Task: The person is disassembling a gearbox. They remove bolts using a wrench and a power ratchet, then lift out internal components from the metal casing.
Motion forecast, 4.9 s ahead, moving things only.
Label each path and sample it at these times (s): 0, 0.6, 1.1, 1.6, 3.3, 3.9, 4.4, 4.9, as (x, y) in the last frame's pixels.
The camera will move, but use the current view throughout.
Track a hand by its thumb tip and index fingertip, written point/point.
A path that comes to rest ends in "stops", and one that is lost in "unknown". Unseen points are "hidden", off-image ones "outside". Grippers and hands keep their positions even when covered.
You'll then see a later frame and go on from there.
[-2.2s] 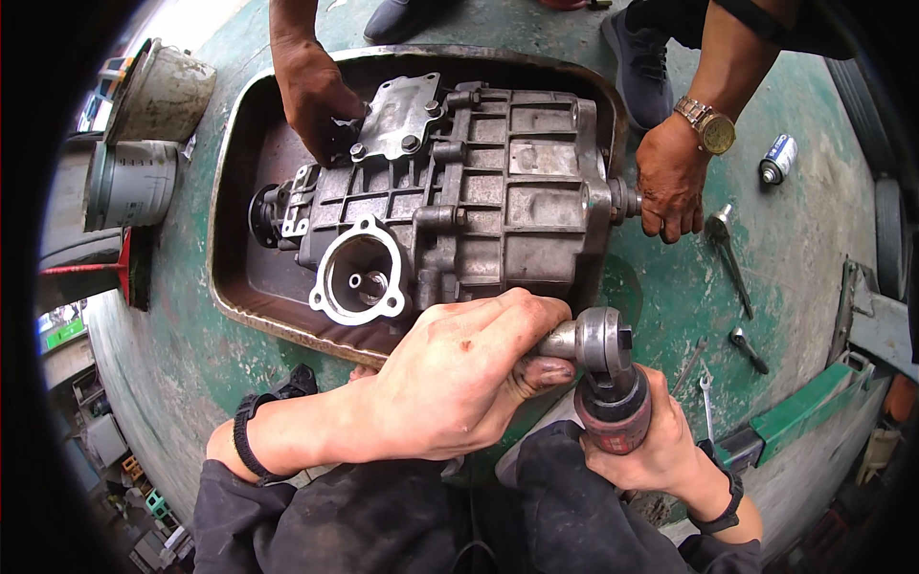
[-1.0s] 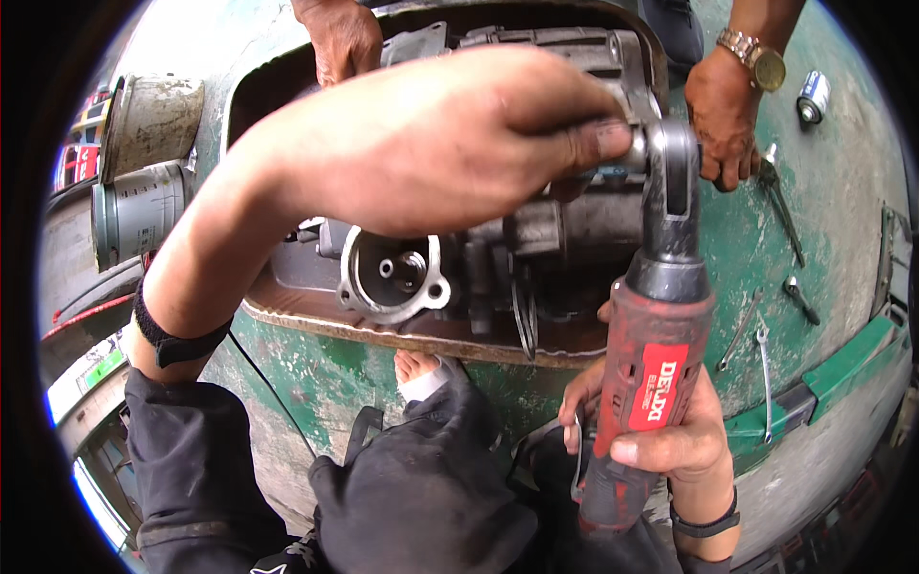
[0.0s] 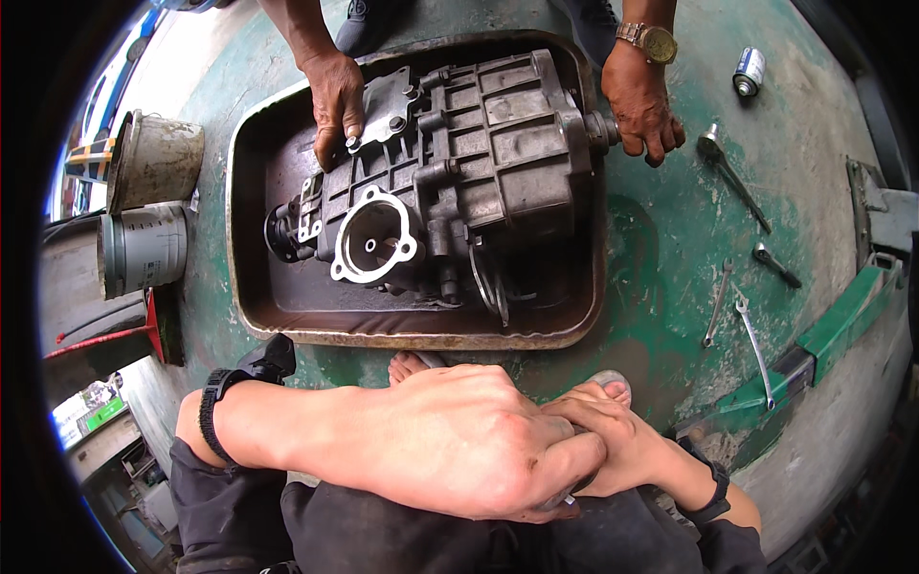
red cordless power ratchet with socket: (572, 466) (578, 390) (583, 385) (597, 367) (466, 301) (507, 309) (556, 283) (554, 279)
left hand: (554, 499)/(538, 460) (535, 461)/(556, 417) (545, 457)/(589, 400) (547, 370)/(552, 306) unknown
right hand: (547, 490)/(539, 416) (571, 469)/(588, 443) (584, 462)/(596, 461) (576, 434)/(546, 380) (435, 347)/(429, 327) (495, 360)/(494, 336) (542, 317)/(525, 295) (535, 315)/(523, 305)

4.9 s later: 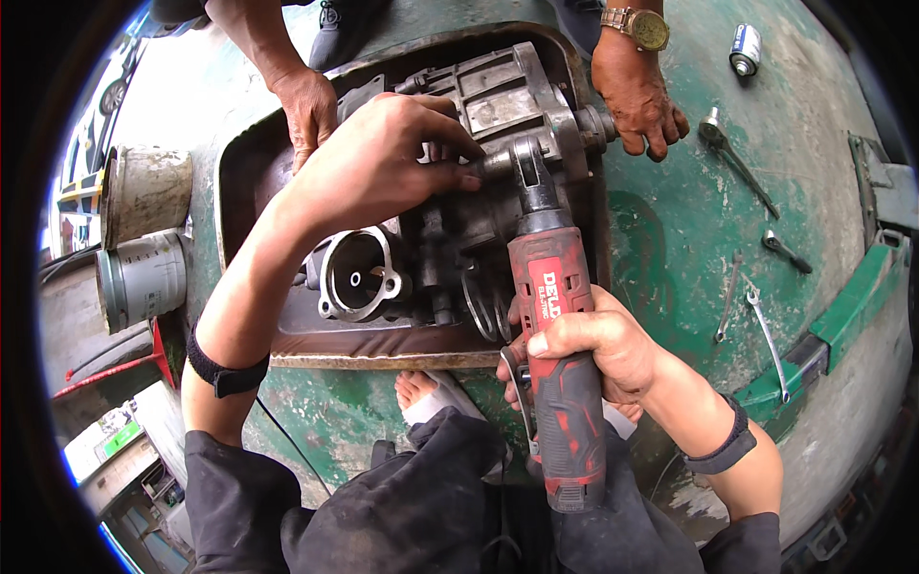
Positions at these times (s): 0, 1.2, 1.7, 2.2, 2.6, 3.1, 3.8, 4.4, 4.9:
red cordless power ratchet with socket: (554, 301) (550, 311) (552, 305) (553, 306) (556, 305) (559, 307) (568, 302) (555, 281) (536, 310)
left hand: (472, 183)/(471, 148) (456, 139)/(457, 135) (420, 150)/(438, 146) (429, 153)/(447, 144) (427, 143)/(448, 138) (421, 161)/(442, 146) (433, 192)/(447, 157) (399, 139)/(412, 101) unknown
right hand: (536, 343)/(522, 330) (527, 345)/(516, 339) (530, 344)/(520, 343) (532, 347)/(520, 340) (539, 349)/(521, 337) (540, 348)/(524, 340) (553, 346)/(539, 337) (541, 344)/(552, 311) (518, 377)/(520, 332)

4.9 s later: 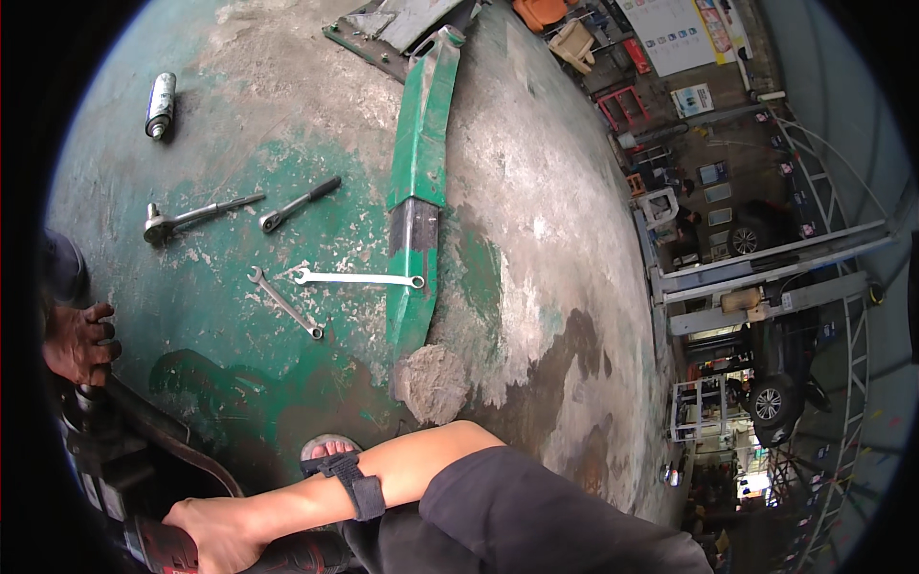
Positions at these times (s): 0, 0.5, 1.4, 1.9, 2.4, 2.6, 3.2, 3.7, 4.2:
red cordless power ratchet with socket: (179, 548) (199, 546) (236, 518) (231, 525) (229, 504) (230, 502) (236, 519) (238, 512) (236, 520)
right hand: outside/(195, 563) outside/(222, 564) (263, 541)/(244, 534) (258, 547)/(244, 545) (253, 519)/(232, 520) (260, 525)/(240, 527) (268, 546)/(252, 544) (266, 531)/(248, 535) (272, 545)/(256, 553)

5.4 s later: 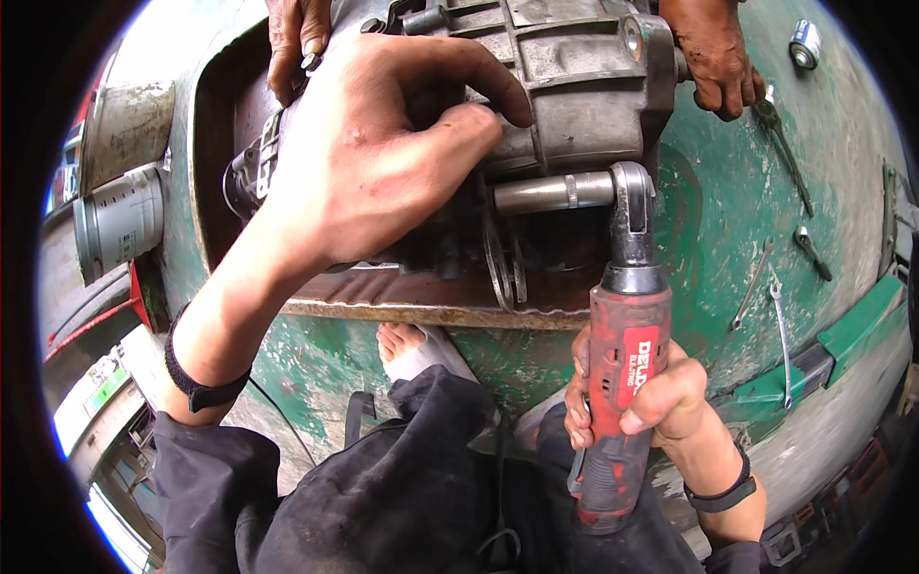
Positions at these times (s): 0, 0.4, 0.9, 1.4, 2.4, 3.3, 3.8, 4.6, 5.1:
red cordless power ratchet with socket: (627, 356) (627, 356) (628, 354) (628, 356) (621, 352) (681, 350) (683, 348) (682, 350) (688, 345)
metal loop bracket with bolt: (495, 251) (495, 251) (495, 251) (495, 251) (499, 264) (498, 286) (500, 272) (524, 234) (538, 211)
left hand: (461, 122)/(492, 115) (457, 123)/(487, 116) (462, 127)/(486, 118) (476, 142)/(470, 131) (469, 209)/(481, 162) (467, 201)/(470, 180) (451, 201)/(489, 181) (487, 191)/(478, 198) (484, 214)/(485, 208)
right hand: (640, 423)/(581, 365) (640, 425)/(583, 367) (639, 423)/(585, 365) (636, 421)/(589, 369) (630, 415)/(577, 359) (693, 419)/(635, 347) (697, 414)/(643, 342) (695, 412)/(642, 339) (700, 404)/(650, 330)

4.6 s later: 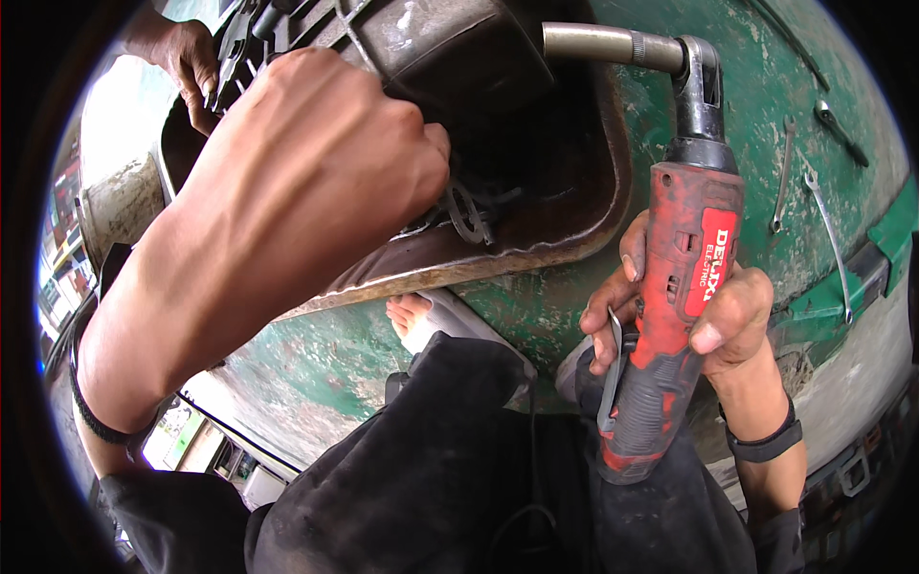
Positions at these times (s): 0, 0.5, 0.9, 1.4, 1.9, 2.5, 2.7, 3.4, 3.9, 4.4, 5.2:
red cordless power ratchet with socket: (689, 265) (698, 258) (739, 278) (662, 270) (666, 305) (725, 278) (780, 241) (667, 267) (625, 269) (613, 267) (613, 267)
metal loop bracket with bolt: (431, 169) (441, 139) (465, 358) (553, 293) (441, 357) (372, 355) (363, 361) (351, 362) stops
left hand: (385, 140)/(371, 151) (390, 164)/(384, 158) (447, 303)/(366, 246) (559, 331)/(544, 240) (401, 357)/(391, 313) (366, 358)/(362, 350) (356, 361)/(353, 354) (331, 334)/(327, 332) (459, 201)/(516, 224) (461, 199)/(514, 228) (446, 186)/(513, 234)
right hand: (722, 351)/(629, 260) (730, 338)/(641, 245) (752, 392)/(681, 260) (598, 353)/(609, 243) (606, 386)/(611, 265) (717, 336)/(693, 224) (773, 308)/(739, 200) (696, 324)/(622, 276) (653, 325)/(582, 283) (638, 321)/(578, 284) (634, 320)/(580, 285)

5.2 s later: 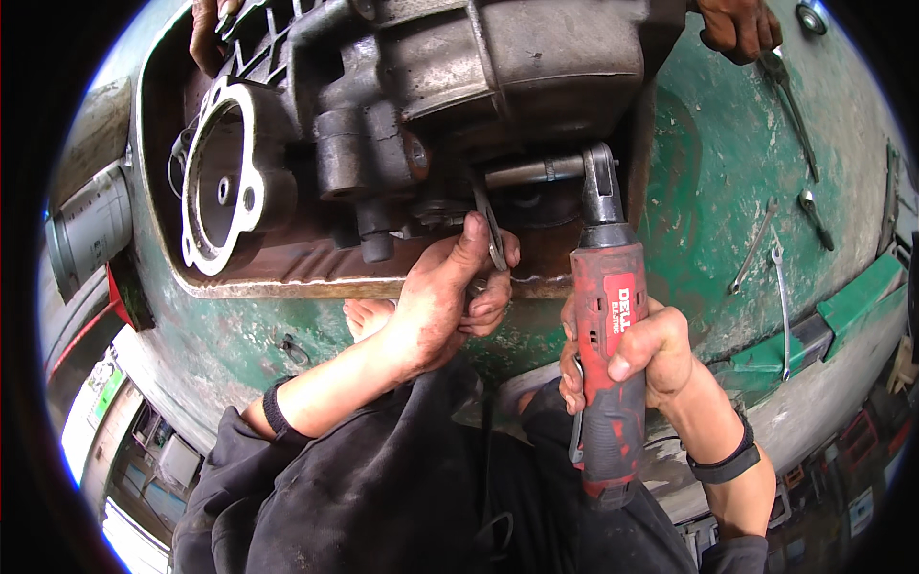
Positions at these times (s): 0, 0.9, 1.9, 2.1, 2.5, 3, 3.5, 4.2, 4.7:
red cordless power ratchet with socket: (610, 316) (616, 315) (621, 318) (623, 318) (627, 318) (628, 315) (634, 312) (641, 338) (641, 353)
metal loop bracket with bolt: (490, 222) (487, 215) (499, 211) (499, 209) (499, 208) (504, 206) (511, 204) (539, 211) (539, 219)
left hand: (464, 201)/(513, 261) (506, 207)/(525, 266) (529, 213)/(540, 263) (530, 214)/(539, 266) (531, 210)/(542, 264) (542, 210)/(548, 266) (550, 211)/(554, 267) (577, 222)/(574, 280) (590, 240)/(559, 281)
right hand: (624, 368)/(572, 325) (637, 366)/(574, 326) (644, 371)/(580, 322) (643, 370)/(579, 321) (641, 371)/(580, 317) (642, 374)/(582, 317) (649, 369)/(586, 318) (656, 398)/(593, 337) (645, 419)/(595, 350)

